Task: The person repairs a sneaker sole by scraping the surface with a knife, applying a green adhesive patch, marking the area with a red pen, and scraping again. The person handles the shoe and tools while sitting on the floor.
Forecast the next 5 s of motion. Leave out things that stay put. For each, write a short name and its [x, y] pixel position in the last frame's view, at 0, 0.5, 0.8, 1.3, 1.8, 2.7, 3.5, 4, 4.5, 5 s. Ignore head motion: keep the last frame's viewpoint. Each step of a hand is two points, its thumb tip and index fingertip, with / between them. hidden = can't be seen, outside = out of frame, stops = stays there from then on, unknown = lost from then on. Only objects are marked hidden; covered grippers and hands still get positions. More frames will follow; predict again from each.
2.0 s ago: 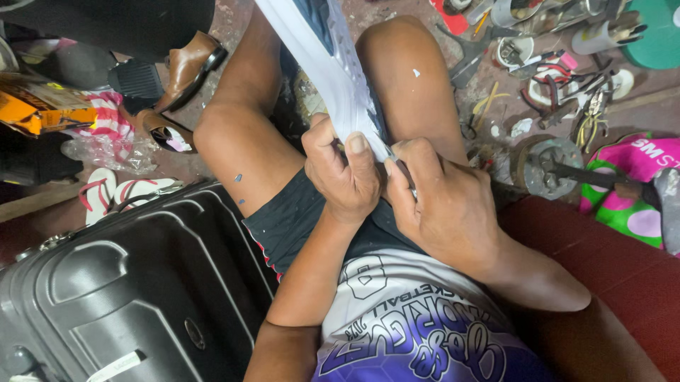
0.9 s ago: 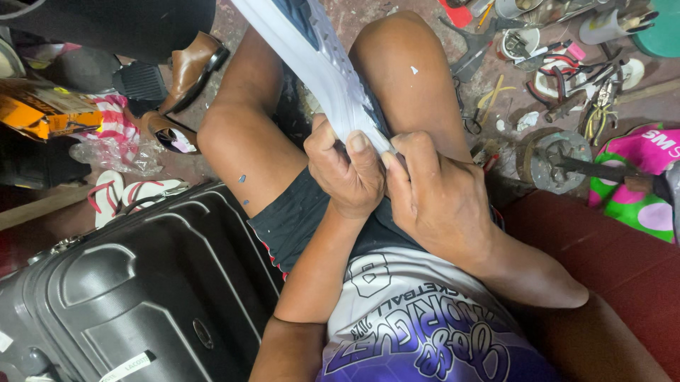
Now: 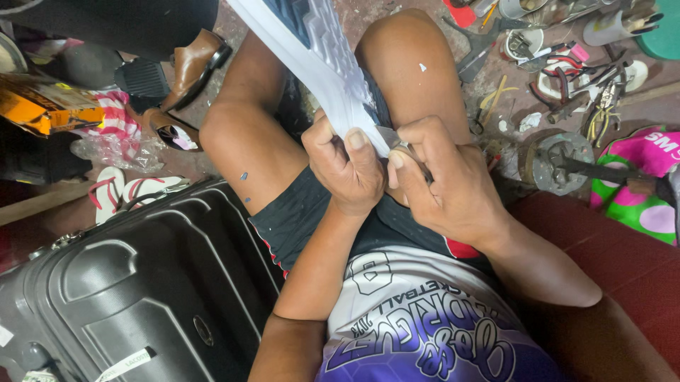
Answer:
white and blue-grey sneaker sole: [317, 64] [334, 65] [345, 65] [336, 68] [372, 82] [391, 77] [416, 73] [387, 78] [381, 81] [251, 120]
small metal knife: [404, 150] [407, 148] [407, 150] [425, 153] [411, 134] [416, 135] [426, 140] [414, 147] [413, 148] [415, 166]
left hand: [357, 136]/[342, 119] [372, 135]/[350, 120] [375, 131]/[355, 118] [363, 138]/[348, 120] [352, 135]/[352, 123] [356, 119]/[360, 113] [374, 128]/[368, 121] [361, 132]/[360, 125] [365, 137]/[359, 129] [376, 165]/[356, 151]
right hand: [397, 157]/[406, 141] [401, 160]/[414, 140] [406, 164]/[416, 150] [411, 159]/[424, 133] [389, 141]/[409, 134] [394, 142]/[414, 130] [400, 151]/[431, 140] [387, 156]/[428, 147] [410, 165]/[427, 141] [411, 178]/[422, 159]

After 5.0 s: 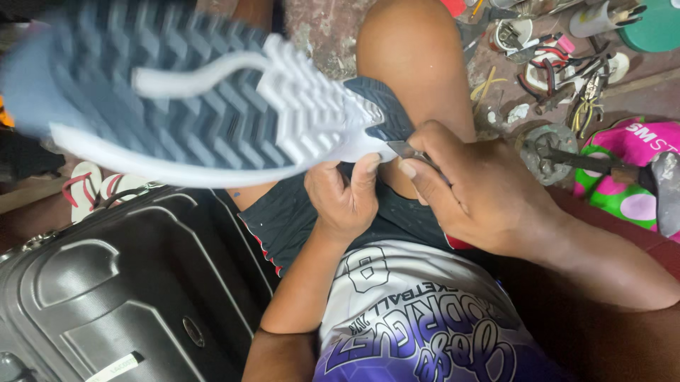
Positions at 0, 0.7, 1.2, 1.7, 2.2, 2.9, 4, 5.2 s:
white and blue-grey sneaker sole: [239, 106] [289, 187] [293, 181] [296, 187] [296, 186] [292, 193] [340, 212] [331, 185]
small metal knife: [414, 155] [417, 170] [414, 161] [417, 160] [416, 160] [412, 154] [414, 167] [482, 105]
left hand: [373, 155]/[352, 139] [383, 169]/[384, 153] [385, 161]/[386, 148] [388, 167]/[389, 151] [390, 164]/[393, 149] [389, 166]/[394, 154] [384, 156]/[376, 136] [384, 181]/[377, 153]
right hand: [410, 167]/[421, 148] [408, 179]/[415, 168] [410, 173]/[415, 162] [411, 172]/[413, 172] [413, 170]/[411, 167] [408, 166]/[407, 174] [413, 180]/[417, 207] [460, 78]/[447, 55]

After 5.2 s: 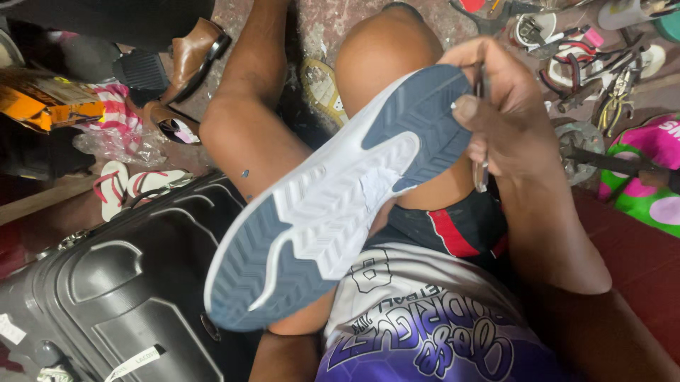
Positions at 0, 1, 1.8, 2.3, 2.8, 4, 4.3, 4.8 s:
white and blue-grey sneaker sole: [335, 196] [354, 193] [310, 184] [297, 182] [307, 182] [319, 183] [325, 186] [316, 187]
small metal knife: [479, 122] [467, 129] [410, 120] [333, 185] [325, 178] [337, 174] [342, 172] [349, 166]
left hand: [387, 191]/[380, 164] [332, 167]/[357, 138] [277, 157]/[298, 134] [246, 162]/[268, 130] [255, 167]/[275, 137] [272, 166]/[293, 138] [278, 170]/[299, 144] [266, 164]/[299, 143]
right hand: [456, 97]/[445, 72] [438, 42]/[415, 50] [412, 129]/[405, 116] [345, 199]/[328, 168] [337, 192]/[325, 161] [346, 185]/[339, 156] [351, 186]/[346, 155] [348, 181]/[346, 156]

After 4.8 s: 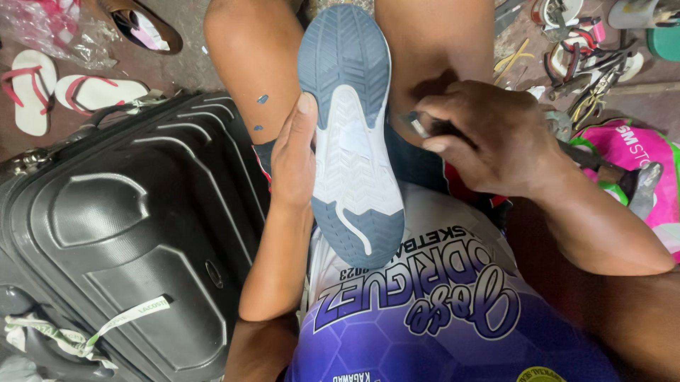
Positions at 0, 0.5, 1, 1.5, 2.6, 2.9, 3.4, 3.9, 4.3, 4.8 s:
white and blue-grey sneaker sole: [353, 140] [352, 138] [355, 138] [329, 130] [346, 118] [375, 95] [383, 83] [320, 8] outside outside
small metal knife: [421, 125] [410, 135] [410, 125] [423, 139] [511, 94] [536, 53] [527, 17] outside [529, 45] [486, 68]
left hand: [300, 99]/[336, 80] [298, 101]/[330, 87] [298, 101]/[325, 66] [254, 102]/[296, 62] [253, 169]/[265, 92] [341, 171]/[288, 86] [346, 144]/[301, 110] [283, 95]/[240, 72] [232, 45]/[215, 39] [181, 31]/[168, 1]
right hand: [415, 142]/[421, 112] [422, 135]/[420, 129] [402, 137]/[423, 128] [425, 148]/[430, 149] [459, 132]/[494, 83] [481, 98]/[516, 37] [471, 65]/outside outside [504, 38]/[501, 26] [499, 57]/[519, 51]

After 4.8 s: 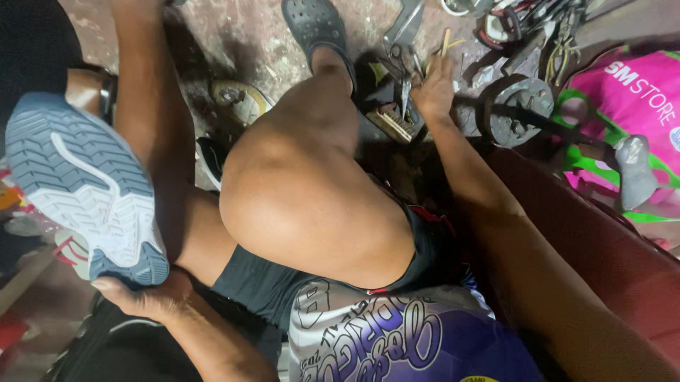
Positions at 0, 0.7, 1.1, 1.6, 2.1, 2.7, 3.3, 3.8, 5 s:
white and blue-grey sneaker sole: [93, 189] [132, 182] [138, 184] [124, 176] [111, 172] [109, 174] [150, 174] [249, 269] [343, 292]
lime green patch: hidden [388, 60] [399, 70] [425, 106] [396, 79] [434, 72] [453, 84] [412, 249] [281, 341]
left hand: [98, 287]/[90, 242] [123, 284]/[124, 247] [128, 274]/[125, 242] [118, 273]/[115, 241] [104, 269]/[100, 239] [102, 268]/[98, 240] [157, 274]/[141, 251] [218, 356]/[180, 325] [279, 338]/[282, 301]
right hand: [414, 62]/[433, 45] [388, 74]/[379, 76] [405, 76]/[411, 76] [425, 78]/[417, 82] [383, 89]/[401, 65] [410, 76]/[427, 63] [472, 62]/[447, 64] [379, 258]/[392, 239] [283, 334]/[271, 323]

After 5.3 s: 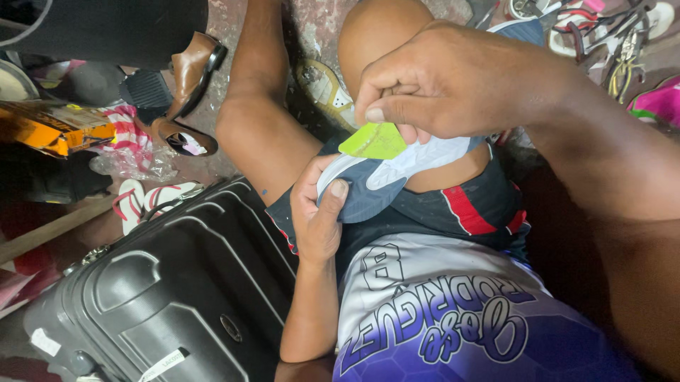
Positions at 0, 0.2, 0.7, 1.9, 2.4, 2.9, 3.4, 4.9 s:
white and blue-grey sneaker sole: [420, 152] [417, 156] [402, 138] [399, 72] [412, 58] [415, 52] [408, 56] [377, 41]
lime green patch: [374, 141] [373, 143] [372, 129] [392, 123] [398, 117] [402, 106] [400, 108] [346, 95]
left hand: [341, 184]/[349, 164] [340, 184]/[350, 164] [318, 181]/[339, 156] [379, 191]/[343, 155] [384, 171]/[352, 125] [380, 156]/[351, 115] [383, 142]/[349, 114] [359, 100]/[346, 58]
right hand: [375, 118]/[366, 122] [373, 119]/[366, 125] [375, 113]/[368, 105] [402, 130]/[434, 89] [406, 113]/[430, 86] [403, 103]/[433, 78] [400, 107]/[428, 74] [396, 84]/[399, 17]

